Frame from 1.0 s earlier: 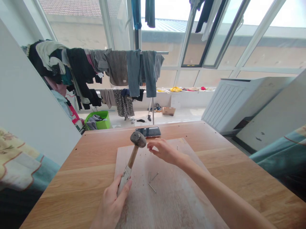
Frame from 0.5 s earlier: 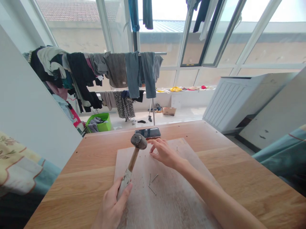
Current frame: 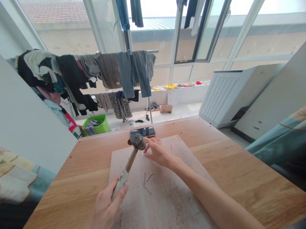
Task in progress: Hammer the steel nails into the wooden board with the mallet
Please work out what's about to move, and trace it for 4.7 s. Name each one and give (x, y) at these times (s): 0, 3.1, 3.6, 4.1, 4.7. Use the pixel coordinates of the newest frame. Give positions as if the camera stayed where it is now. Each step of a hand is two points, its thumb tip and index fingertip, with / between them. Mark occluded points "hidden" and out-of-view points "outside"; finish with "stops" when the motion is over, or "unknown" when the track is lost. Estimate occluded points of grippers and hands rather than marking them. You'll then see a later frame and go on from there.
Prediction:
mallet with white-wrapped wooden handle: hidden hidden hidden (122, 179) (113, 176)
steel nail: (149, 177) (139, 154) hidden hidden (139, 156)
right hand: (148, 153)/(140, 140) (142, 155)/(137, 152) (142, 155)/(136, 144) (143, 157)/(134, 143) (147, 176)/(142, 175)

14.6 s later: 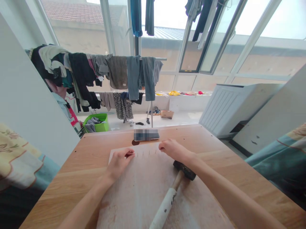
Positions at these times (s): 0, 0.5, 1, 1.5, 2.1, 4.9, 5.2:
mallet with white-wrapped wooden handle: (173, 190) (173, 190) (173, 190) (173, 190) (173, 190) (102, 191) (104, 191)
pale wooden board: (153, 183) (153, 183) (153, 183) (153, 187) (101, 197) (161, 188) (161, 188)
left hand: (134, 154)/(135, 154) (140, 152)/(140, 151) (148, 159)/(147, 155) (107, 211)/(112, 195) (39, 209)/(42, 204) (98, 206)/(100, 200) (101, 208)/(103, 200)

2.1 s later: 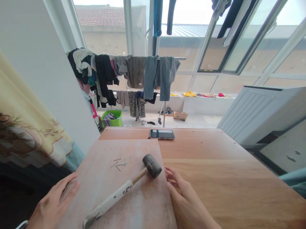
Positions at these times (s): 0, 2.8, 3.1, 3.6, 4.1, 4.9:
mallet with white-wrapped wooden handle: (130, 184) (123, 176) (125, 177) (131, 168) (132, 170) (128, 169)
pale wooden board: (122, 181) (176, 185) stops
left hand: (77, 180)/(77, 177) (120, 189)/(120, 184) (123, 190)/(123, 185) (129, 181)/(128, 176) (131, 181)/(131, 178) (126, 181)/(125, 175)
right hand: (168, 182)/(163, 169) (153, 154)/(150, 154) (152, 153)/(149, 151) (152, 153)/(149, 145) (153, 154)/(149, 143) (164, 161)/(159, 162)

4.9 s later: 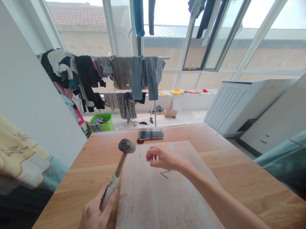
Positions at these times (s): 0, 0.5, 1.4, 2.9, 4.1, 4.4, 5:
mallet with white-wrapped wooden handle: (116, 177) (117, 178) (118, 178) (119, 177) (121, 176) (122, 176) (136, 168)
left hand: (113, 191)/(113, 183) (115, 192)/(114, 184) (116, 192)/(116, 183) (121, 191)/(120, 184) unknown
right hand: (153, 162)/(149, 164) (153, 152)/(150, 156) (147, 155)/(144, 149) (161, 164)/(153, 165) (152, 153)/(150, 154) (152, 154)/(151, 151) (152, 154)/(151, 149)

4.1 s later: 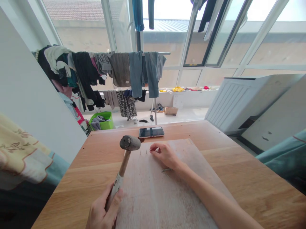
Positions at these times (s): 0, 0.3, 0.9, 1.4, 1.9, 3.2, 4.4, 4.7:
mallet with white-wrapped wooden handle: (121, 175) (122, 175) (137, 167) (135, 172) (138, 173) (137, 170) (143, 171) (141, 171)
right hand: (152, 151)/(150, 152) (153, 152)/(151, 149) (152, 152)/(152, 147) (157, 155)/(154, 146) (169, 170)/(162, 165) (158, 151)/(154, 141) (161, 152)/(156, 140) (172, 166)/(163, 157)

